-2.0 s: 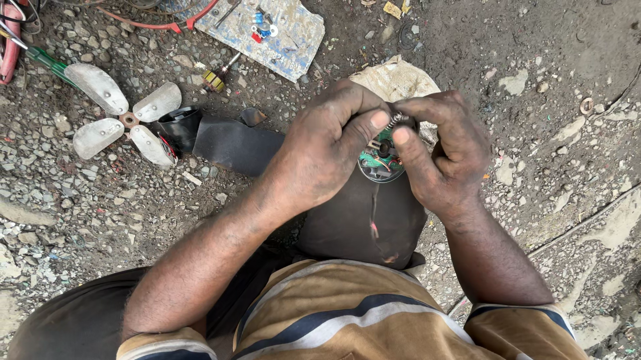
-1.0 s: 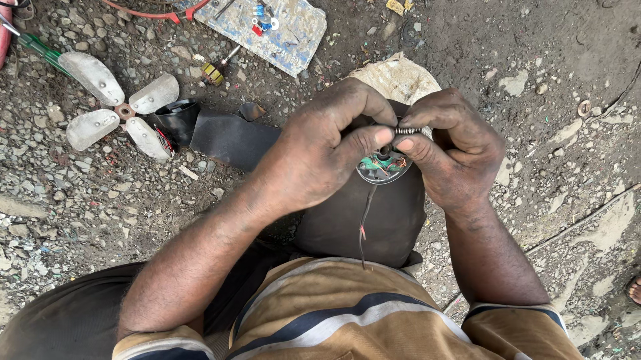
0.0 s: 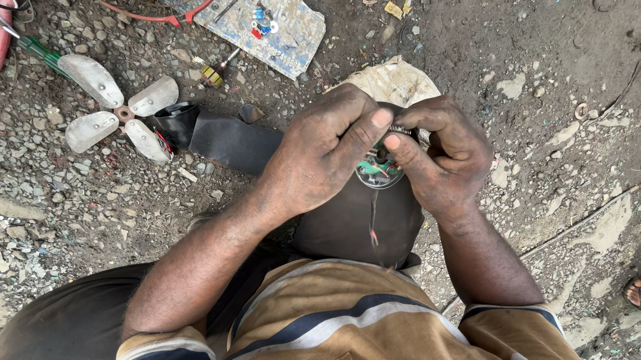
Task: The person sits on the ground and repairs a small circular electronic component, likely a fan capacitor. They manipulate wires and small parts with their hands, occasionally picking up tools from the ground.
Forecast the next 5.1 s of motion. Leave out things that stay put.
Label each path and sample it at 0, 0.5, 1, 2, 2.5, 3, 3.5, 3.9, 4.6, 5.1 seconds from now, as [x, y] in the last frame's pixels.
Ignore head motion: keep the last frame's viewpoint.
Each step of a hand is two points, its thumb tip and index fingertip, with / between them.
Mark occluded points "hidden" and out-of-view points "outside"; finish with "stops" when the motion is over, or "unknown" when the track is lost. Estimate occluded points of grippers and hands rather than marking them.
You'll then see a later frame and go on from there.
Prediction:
round motor end cap with green board and wires: [380, 162] [378, 165] [378, 164] [380, 165] [378, 165] [379, 165] [375, 160] [362, 172] [307, 170] [322, 150]
small metal coil spring: [394, 128] [391, 132] [388, 130] [399, 124] [397, 122] [396, 116] [395, 110] [374, 123] [289, 129] [316, 122]
small metal coil spring: [405, 130] [404, 135] [399, 133] [409, 126] [409, 125] [415, 115] [425, 87] hidden hidden hidden
left hand: [386, 122]/[380, 124] [386, 129]/[382, 114] [385, 115]/[366, 128] [392, 113]/[377, 127] [392, 128]/[381, 121] [393, 117]/[385, 118] [394, 123]/[394, 104] [372, 138]/[367, 118] [296, 141]/[284, 129] [317, 122]/[307, 105]
right hand: [389, 140]/[402, 129] [389, 143]/[402, 128] [384, 143]/[399, 127] [395, 135]/[404, 124] [399, 135]/[406, 123] [416, 122]/[413, 115] [440, 91]/[424, 90] [352, 37]/[351, 28] [289, 27]/[283, 22] [361, 144]/[361, 123]

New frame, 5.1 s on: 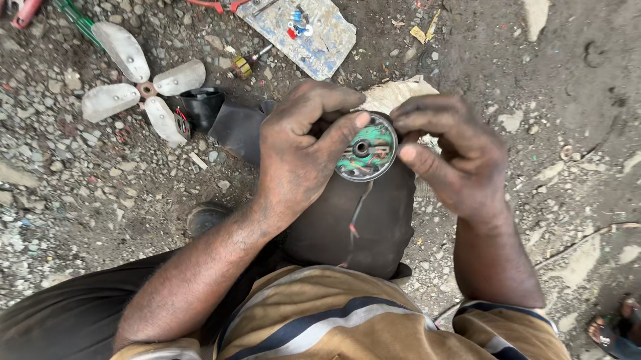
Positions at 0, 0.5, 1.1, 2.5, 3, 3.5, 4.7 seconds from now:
round motor end cap with green board and wires: [364, 147] [376, 153] [383, 148] [386, 148] [386, 145] [384, 149] [390, 145]
small metal coil spring: [361, 120] [393, 117] hidden [379, 148] stops
left hand: [363, 120]/[357, 103] [383, 133]/[387, 109] [372, 140]/[380, 101] [374, 143]/[380, 113] [370, 140]/[373, 111] [374, 144]/[380, 118] [374, 142]/[381, 117]
right hand: [403, 146]/[406, 126] [396, 134]/[406, 112] [403, 153]/[415, 145] [386, 160]/[396, 141] [393, 167]/[400, 149] [392, 161]/[400, 145] [389, 185]/[404, 161]

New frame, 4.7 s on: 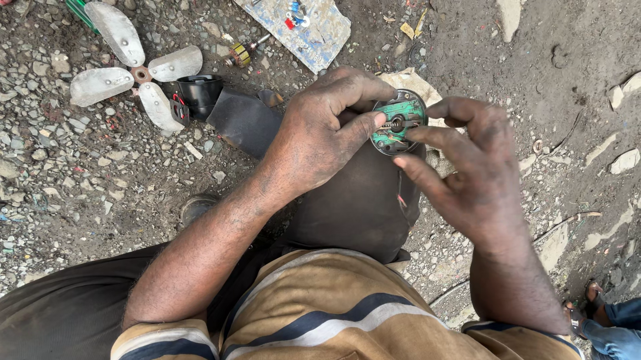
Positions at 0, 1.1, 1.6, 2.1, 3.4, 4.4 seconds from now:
round motor end cap with green board and wires: [398, 123] [398, 124] [405, 118] [408, 117] [417, 112] [415, 117]
left hand: [382, 120]/[389, 96] [379, 148]/[389, 137] [393, 146]/[393, 139] [398, 149]/[396, 135] [404, 151]/[403, 127] [405, 139]/[415, 78]
right hand: [394, 163]/[410, 139] [413, 149]/[421, 136] [413, 155]/[419, 133] [420, 141]/[424, 128] [422, 127]/[430, 124] [428, 136]/[422, 123]

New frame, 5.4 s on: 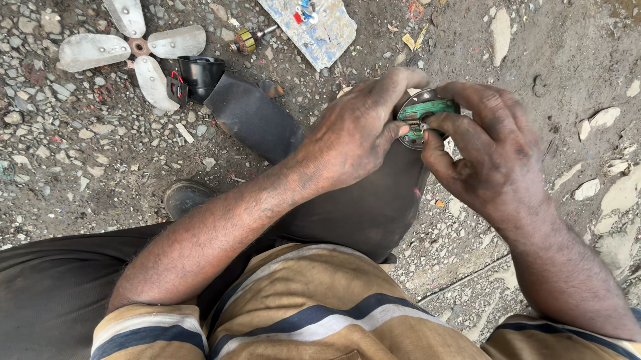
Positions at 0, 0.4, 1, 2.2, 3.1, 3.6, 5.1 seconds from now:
small metal coil spring: [416, 126] [418, 125] [422, 122] [427, 121] [425, 118] stops
left hand: [405, 126]/[418, 83] [408, 123]/[421, 82] [416, 121]/[426, 78] [423, 117]/[430, 93] [418, 115]/[424, 86] [413, 112]/[421, 88] [421, 110]/[427, 87]

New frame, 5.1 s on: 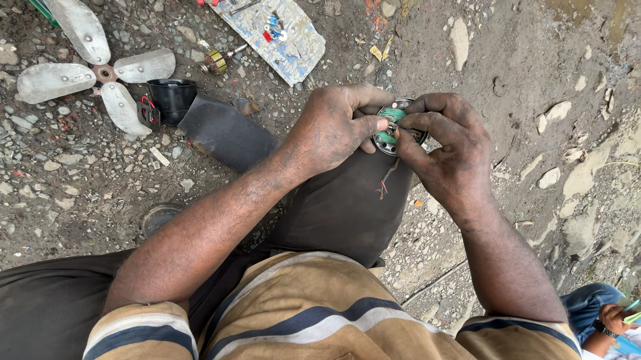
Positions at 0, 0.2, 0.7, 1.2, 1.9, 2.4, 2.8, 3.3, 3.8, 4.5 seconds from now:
round motor end cap with green board and wires: [396, 127] [397, 126] [398, 124] [398, 125] [391, 126] [384, 134] [383, 134] [386, 134] [384, 132] [377, 132]
small metal coil spring: [392, 126] [391, 122] hidden hidden hidden [372, 136] [371, 137] hidden hidden [366, 135]
left hand: [387, 121]/[390, 100] [386, 118]/[388, 97] [386, 117]/[387, 95] [387, 119]/[390, 98] [379, 135]/[384, 116] [370, 148]/[373, 128] [368, 149]/[372, 126] [376, 141]/[380, 129] [375, 133]/[368, 104] [374, 148]/[371, 125]
right hand: [400, 136]/[406, 123] [397, 128]/[402, 118] [401, 135]/[405, 118] [401, 132]/[407, 119] [388, 138]/[397, 125] [382, 144]/[393, 133] [381, 146]/[393, 132] [386, 146]/[396, 134] [386, 143]/[393, 126] [372, 151]/[379, 133]

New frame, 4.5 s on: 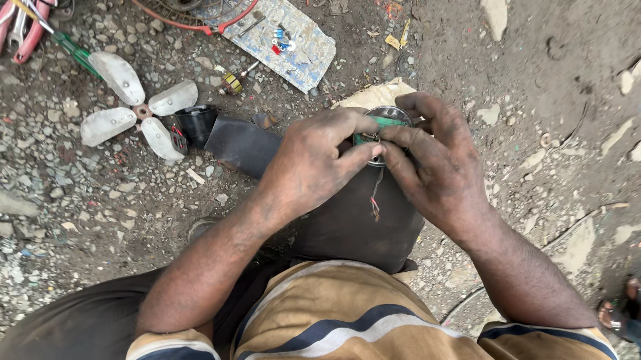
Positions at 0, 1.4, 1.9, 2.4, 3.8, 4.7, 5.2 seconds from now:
round motor end cap with green board and wires: [383, 133] [359, 142] [361, 141] [366, 139] [369, 136] [373, 134] [382, 140]
left hand: [379, 150]/[374, 126] [344, 161]/[336, 145] [347, 161]/[338, 145] [352, 161]/[347, 143] [360, 156]/[352, 144] outside [361, 153]/[366, 133]
right hand: [381, 152]/[386, 133] [355, 169]/[363, 143] [355, 169]/[365, 145] [363, 158]/[369, 142] [368, 155]/[381, 145] [376, 148]/[385, 138] [380, 157]/[391, 144]

